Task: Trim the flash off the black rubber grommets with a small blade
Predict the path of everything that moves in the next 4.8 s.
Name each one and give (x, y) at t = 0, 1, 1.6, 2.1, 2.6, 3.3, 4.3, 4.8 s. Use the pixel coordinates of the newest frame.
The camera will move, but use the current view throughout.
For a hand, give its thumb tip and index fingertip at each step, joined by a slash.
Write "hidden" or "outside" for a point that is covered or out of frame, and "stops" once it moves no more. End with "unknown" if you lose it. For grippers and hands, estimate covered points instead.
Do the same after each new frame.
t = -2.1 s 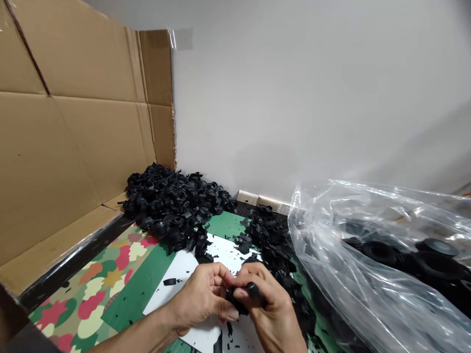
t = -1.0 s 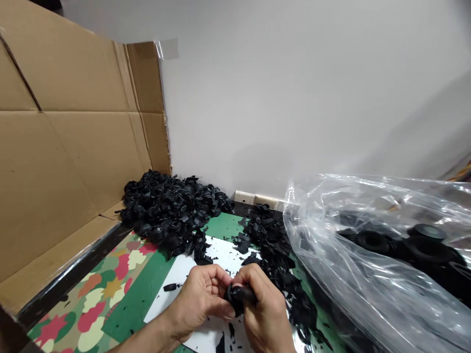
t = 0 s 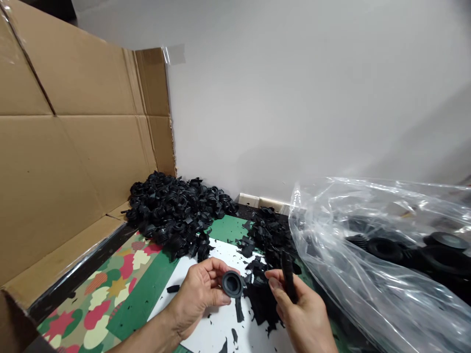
black-handled trimming blade: (288, 277) (290, 301) (273, 287) (265, 286) (266, 284) (307, 288) (285, 315) (298, 294)
left hand: (235, 306)/(231, 274) (232, 294)/(227, 272) (237, 300)/(229, 275) (241, 305)/(240, 281) (238, 294)/(238, 285) (231, 293)/(237, 291) (232, 298)/(239, 294) (233, 297)/(238, 290)
right hand: (269, 272)/(266, 276) (270, 275)/(257, 282) (249, 283)/(246, 289) (240, 288)/(244, 304) (242, 284)/(242, 302) (280, 280)/(270, 278) (256, 296)/(250, 297) (265, 286)/(261, 286)

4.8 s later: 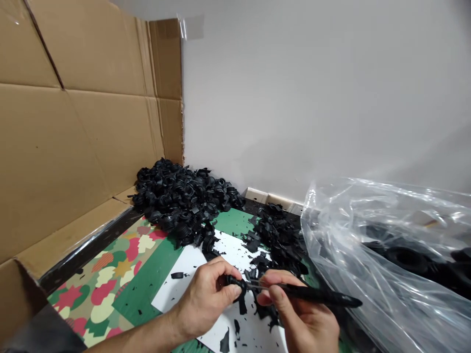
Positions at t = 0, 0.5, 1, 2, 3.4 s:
black-handled trimming blade: (308, 293) (293, 301) (318, 296) (296, 287) (291, 317)
black rubber grommet: (233, 283) (230, 283) (233, 285) (232, 284) (232, 294)
left hand: (237, 288)/(243, 282) (236, 290)/(243, 285) (236, 291)/(243, 284) (235, 289)/(241, 284) (237, 299)/(247, 292)
right hand: (273, 281)/(267, 281) (258, 290)/(253, 289) (274, 278)/(270, 276) (271, 282)/(262, 288) (260, 288)/(252, 287)

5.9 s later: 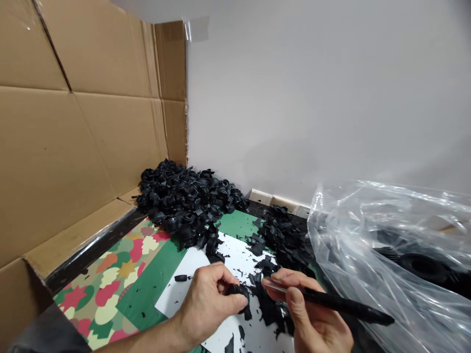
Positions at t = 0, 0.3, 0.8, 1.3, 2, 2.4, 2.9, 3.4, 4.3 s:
black-handled trimming blade: (333, 302) (313, 294) (275, 280) (270, 283) (271, 277) (274, 276) (273, 275) (265, 280) (276, 281)
black rubber grommet: (238, 292) (240, 288) (238, 284) (234, 278) (239, 283) (243, 282) (242, 285) (234, 281) (242, 285)
left hand: (239, 297)/(236, 289) (245, 299)/(238, 284) (241, 291)/(236, 286) (240, 259)/(231, 274) (244, 294)/(238, 280) (246, 291)/(236, 278) (250, 291)/(233, 277) (239, 258)/(230, 277) (246, 289)/(241, 273)
right hand: (289, 287)/(281, 284) (282, 286)/(272, 288) (252, 287)/(247, 288) (246, 291)/(245, 286) (249, 284)/(243, 288) (254, 278)/(251, 294) (251, 278)/(249, 295) (243, 287)/(240, 287) (253, 281)/(256, 299)

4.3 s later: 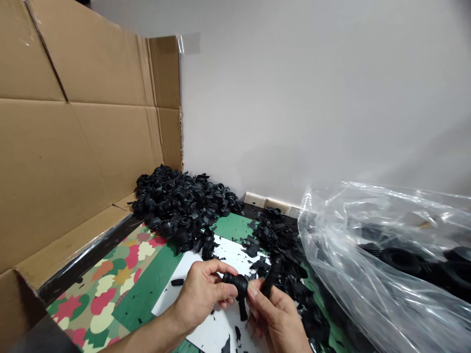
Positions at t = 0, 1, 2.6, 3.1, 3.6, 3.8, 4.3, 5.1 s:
black-handled trimming blade: (269, 280) (290, 297) (263, 286) (271, 277) (279, 267) (263, 269) (302, 275) (295, 290)
left hand: (241, 290)/(237, 275) (237, 296)/(237, 286) (243, 309)/(245, 286) (212, 251)/(214, 245) (227, 263)/(228, 257) (236, 258)/(233, 261) (228, 249)/(232, 252) (235, 263)/(239, 266)
right hand: (247, 281)/(251, 299) (261, 290)/(258, 287) (247, 286)/(244, 282) unknown

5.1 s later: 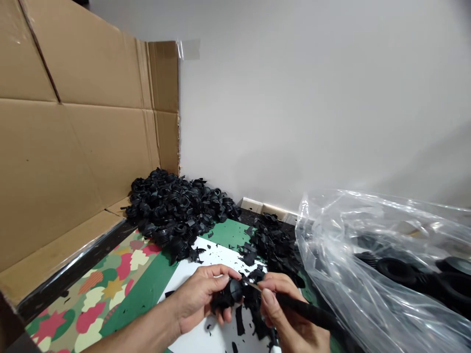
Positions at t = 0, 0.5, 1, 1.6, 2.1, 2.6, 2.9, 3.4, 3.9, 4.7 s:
black-handled trimming blade: (296, 306) (286, 303) (285, 314) (315, 298) (301, 291) (273, 283) (261, 281) (257, 279) (259, 275) (256, 285)
black rubber grommet: (228, 293) (225, 293) (223, 294) (226, 300) (226, 287) (233, 280) (235, 284) (231, 291) (240, 301) (233, 286)
left hand: (233, 274)/(237, 277) (233, 269)/(237, 279) (232, 271)/(237, 280) (230, 289)/(237, 288) (238, 295)/(229, 277) (234, 296)/(229, 273) (239, 302)/(228, 288) (237, 305)/(233, 302) (253, 331)/(230, 339) (242, 297)/(233, 299)
right hand: (263, 290)/(259, 293) (257, 286)/(252, 291) (253, 302)/(251, 298) (283, 278)/(280, 278) (272, 279)/(269, 285) (250, 284)/(250, 297) (242, 285)/(240, 297) (245, 284)/(245, 296) (254, 275)/(253, 286) (244, 283)/(240, 287)

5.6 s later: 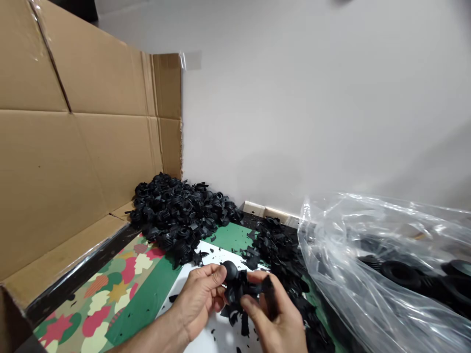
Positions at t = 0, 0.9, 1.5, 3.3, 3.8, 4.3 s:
black-handled trimming blade: (269, 294) (274, 279) (287, 287) hidden (230, 322) hidden
black rubber grommet: (232, 277) (248, 324) (240, 282) (226, 274) (234, 282) (228, 283)
left hand: (232, 266)/(228, 278) (250, 325)/(256, 335) (242, 288)/(235, 265) (227, 264)/(230, 261) (234, 274)/(235, 270) (230, 274)/(239, 277)
right hand: (245, 290)/(248, 279) (265, 279)/(264, 290) (271, 277)/(270, 288) unknown

